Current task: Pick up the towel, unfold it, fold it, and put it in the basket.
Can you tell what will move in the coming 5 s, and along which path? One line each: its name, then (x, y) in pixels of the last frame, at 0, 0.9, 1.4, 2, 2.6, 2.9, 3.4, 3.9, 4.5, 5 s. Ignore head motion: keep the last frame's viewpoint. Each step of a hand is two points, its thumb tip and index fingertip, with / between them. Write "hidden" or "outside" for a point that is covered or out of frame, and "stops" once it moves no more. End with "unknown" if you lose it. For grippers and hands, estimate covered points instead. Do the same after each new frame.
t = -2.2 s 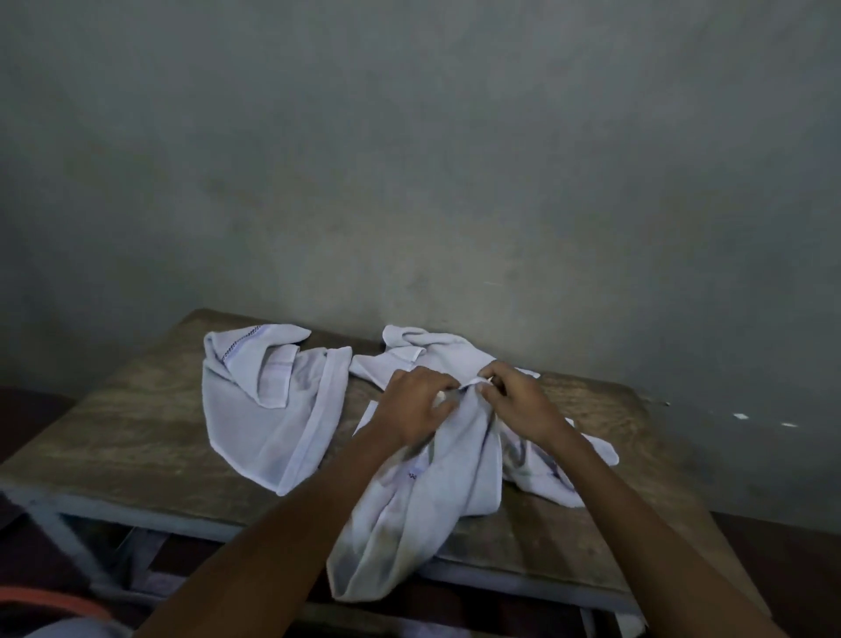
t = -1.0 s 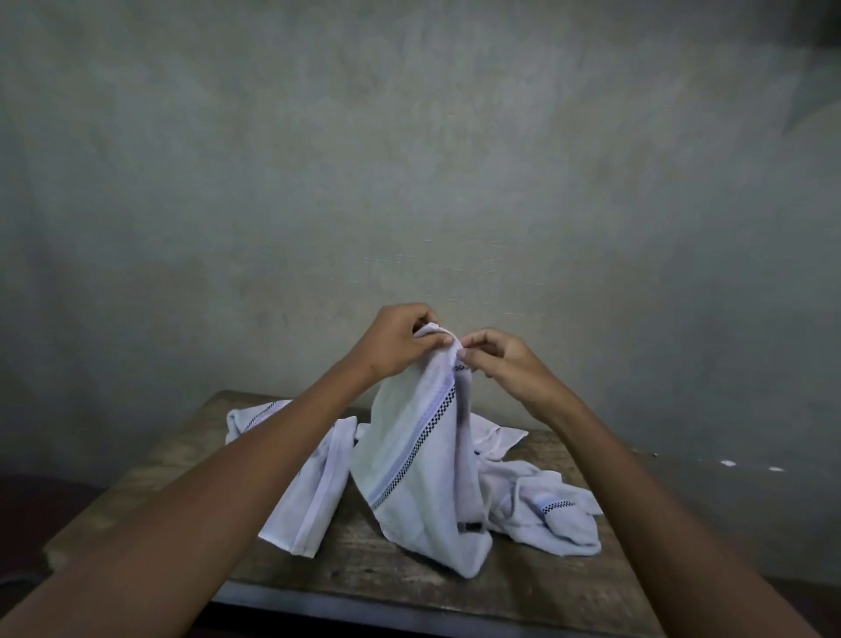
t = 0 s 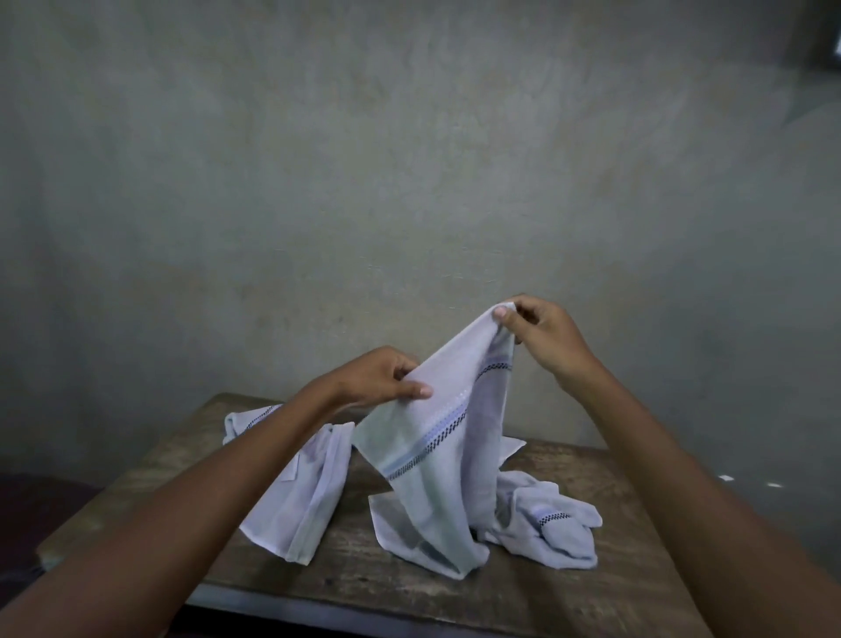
white towel with checkered stripe: (444, 441) (444, 317) (487, 315) (482, 333) (465, 328) (469, 302) (433, 473) (421, 584) (435, 537) (436, 540)
left hand: (436, 394)/(412, 400) (350, 95)/(350, 94) (351, 75)/(348, 79) (362, 124)/(351, 127) (363, 150)/(370, 152) (344, 112)/(350, 113) (296, 369)/(290, 373) (324, 513)/(312, 527) (359, 452)/(362, 454) (364, 457)/(362, 458)
right hand: (496, 310)/(496, 320) (633, 111)/(644, 116) (675, 55)/(681, 61) (682, 94)/(685, 106) (613, 160)/(614, 168) (631, 136)/(636, 145) (623, 371)/(612, 370) (522, 524)/(529, 535) (511, 463)/(510, 467) (502, 474)/(507, 480)

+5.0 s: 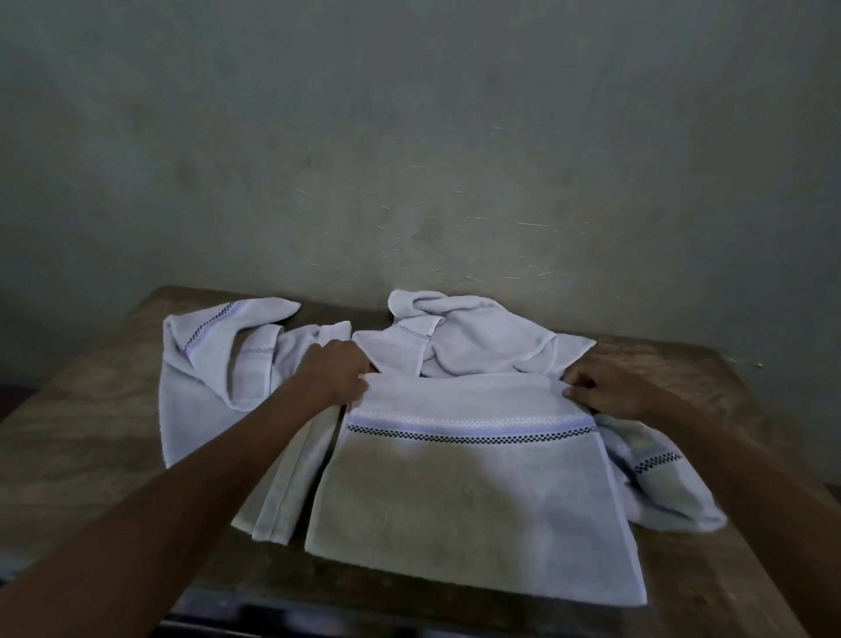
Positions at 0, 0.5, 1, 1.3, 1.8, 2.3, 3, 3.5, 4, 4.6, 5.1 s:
white towel with checkered stripe: (473, 484) (471, 474) (522, 306) (663, 186) (751, 259) hidden (500, 247) (442, 618) (452, 551) (443, 497) (429, 498)
left hand: (364, 373)/(363, 373) (366, 359)/(358, 358) (264, 126)/(283, 101) outside outside unknown
right hand: (567, 392)/(576, 403) (582, 387)/(569, 383) (835, 144)/outside unknown

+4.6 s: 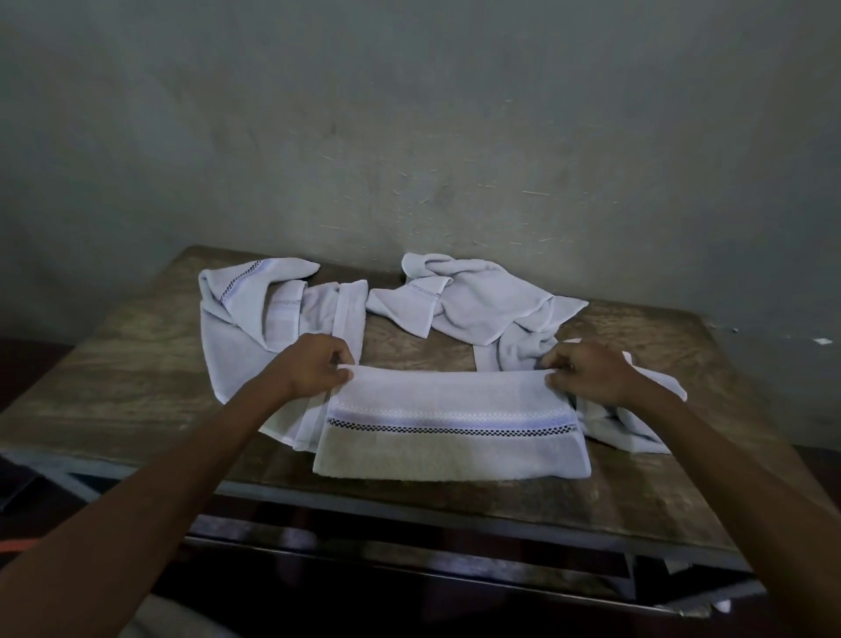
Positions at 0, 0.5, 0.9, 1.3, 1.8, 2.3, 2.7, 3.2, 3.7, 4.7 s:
white towel with checkered stripe: (452, 424) (444, 414) (455, 311) (441, 444) (444, 450) (437, 444) (441, 447) (443, 448) (409, 447) (414, 447)
left hand: (350, 372)/(350, 367) (312, 368)/(322, 352) (296, 287)/(304, 276) (306, 477)/(313, 467) (322, 478)/(320, 472) (403, 427)/(384, 397) (379, 428)/(352, 380) (430, 447)/(410, 397) (321, 452)/(303, 426) (310, 468)/(303, 498)
right hand: (549, 380)/(539, 377) (571, 372)/(568, 368) (605, 314)/(606, 311) (568, 498)/(575, 501) (539, 475)/(564, 489) (436, 427)/(453, 390) (501, 433)/(528, 400) (459, 448)/(468, 397) (482, 428)/(512, 398) (332, 367)/(330, 366)

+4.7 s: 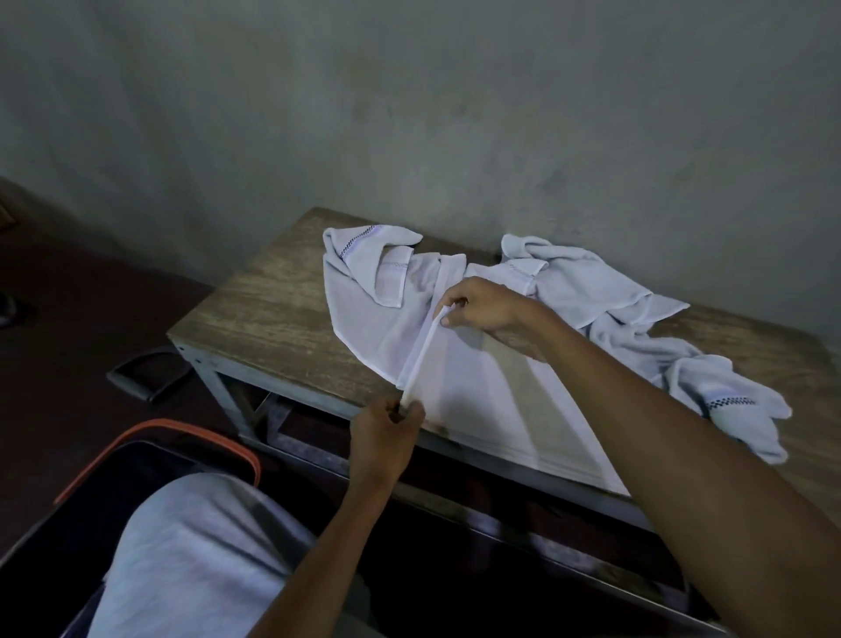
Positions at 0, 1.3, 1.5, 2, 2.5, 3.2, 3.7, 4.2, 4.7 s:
white towel with checkered stripe: (506, 401) (569, 412) (555, 416) (556, 414) (554, 412) (556, 412) (528, 408) (515, 399) (514, 395)
left hand: (415, 400)/(410, 422) (566, 454)/(568, 431) (490, 448)/(478, 427) (516, 442)/(505, 414) (511, 441)/(495, 416) (491, 424)/(493, 396) (504, 409)/(499, 378) (489, 429)/(464, 417) (483, 439)/(479, 431)
right hand: (440, 321)/(438, 320) (603, 371)/(615, 351) (558, 397)/(563, 377) (548, 405)/(558, 374) (549, 405)/(559, 374) (554, 410)/(562, 378) (549, 407)/(531, 375) (511, 408)/(514, 375) (514, 400)/(514, 368)

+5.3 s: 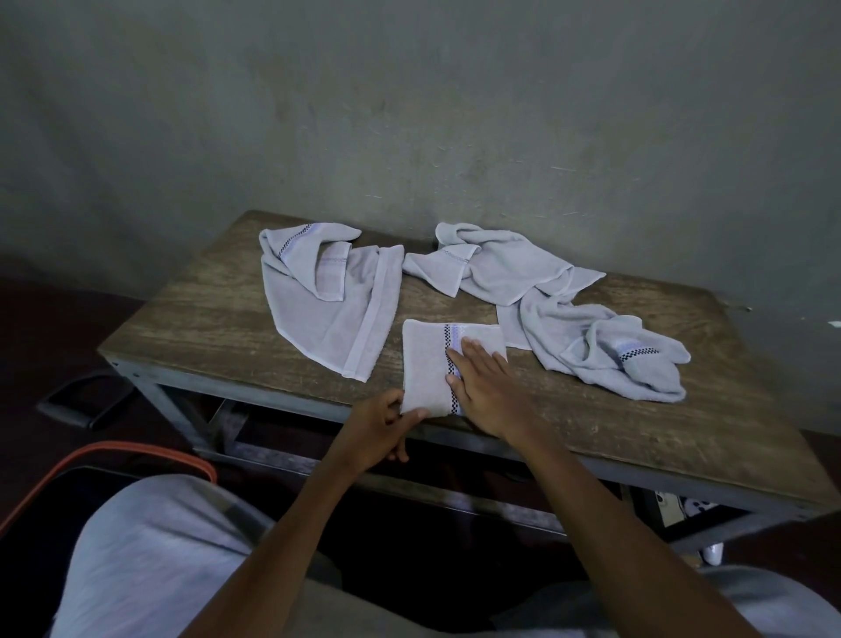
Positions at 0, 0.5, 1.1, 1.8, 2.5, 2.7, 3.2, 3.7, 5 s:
white towel with checkered stripe: (452, 368) (448, 368) (454, 366) (457, 369) (335, 360) (200, 414) outside (66, 585) (120, 579)
left hand: (425, 408)/(421, 409) (397, 355)/(399, 354) (431, 360)/(412, 330) (426, 353)/(409, 321) (289, 351)/(254, 324) (145, 414)/(96, 390) outside (23, 619)/outside (103, 596)/(69, 591)
right hand: (450, 373)/(451, 345) (475, 352)/(475, 332) (482, 358)/(501, 330) (479, 365)/(495, 364) (379, 332)/(389, 308) (261, 361)/(272, 333) outside (89, 529)/(91, 515) (133, 556)/(120, 527)

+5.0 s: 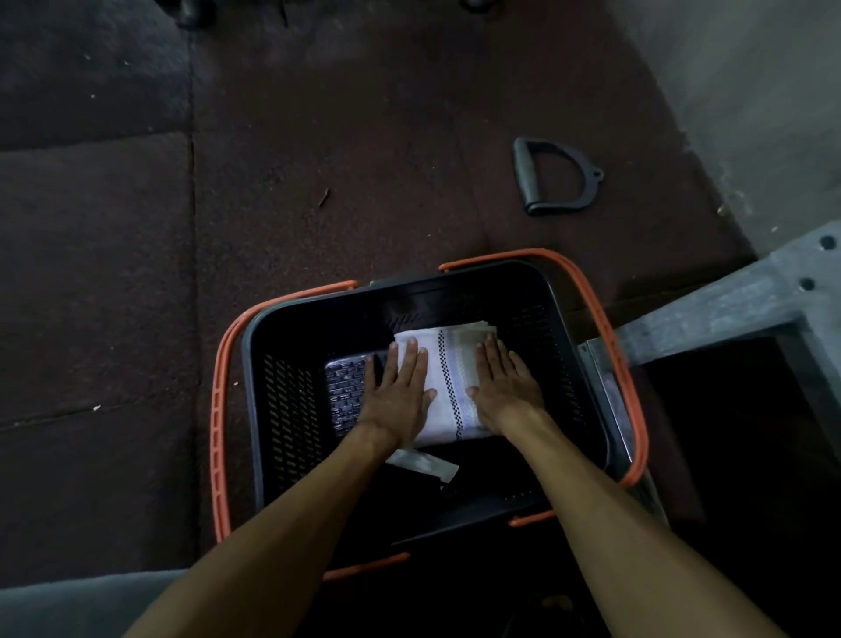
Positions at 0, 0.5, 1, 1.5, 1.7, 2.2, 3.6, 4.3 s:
white towel with checkered stripe: (447, 383) (458, 475) (458, 475) (458, 475) (458, 475) (458, 475) hidden hidden
left hand: (433, 387)/(420, 347) (466, 324)/(427, 310) unknown
right hand: (470, 378)/(483, 338) (575, 347)/(580, 310) unknown

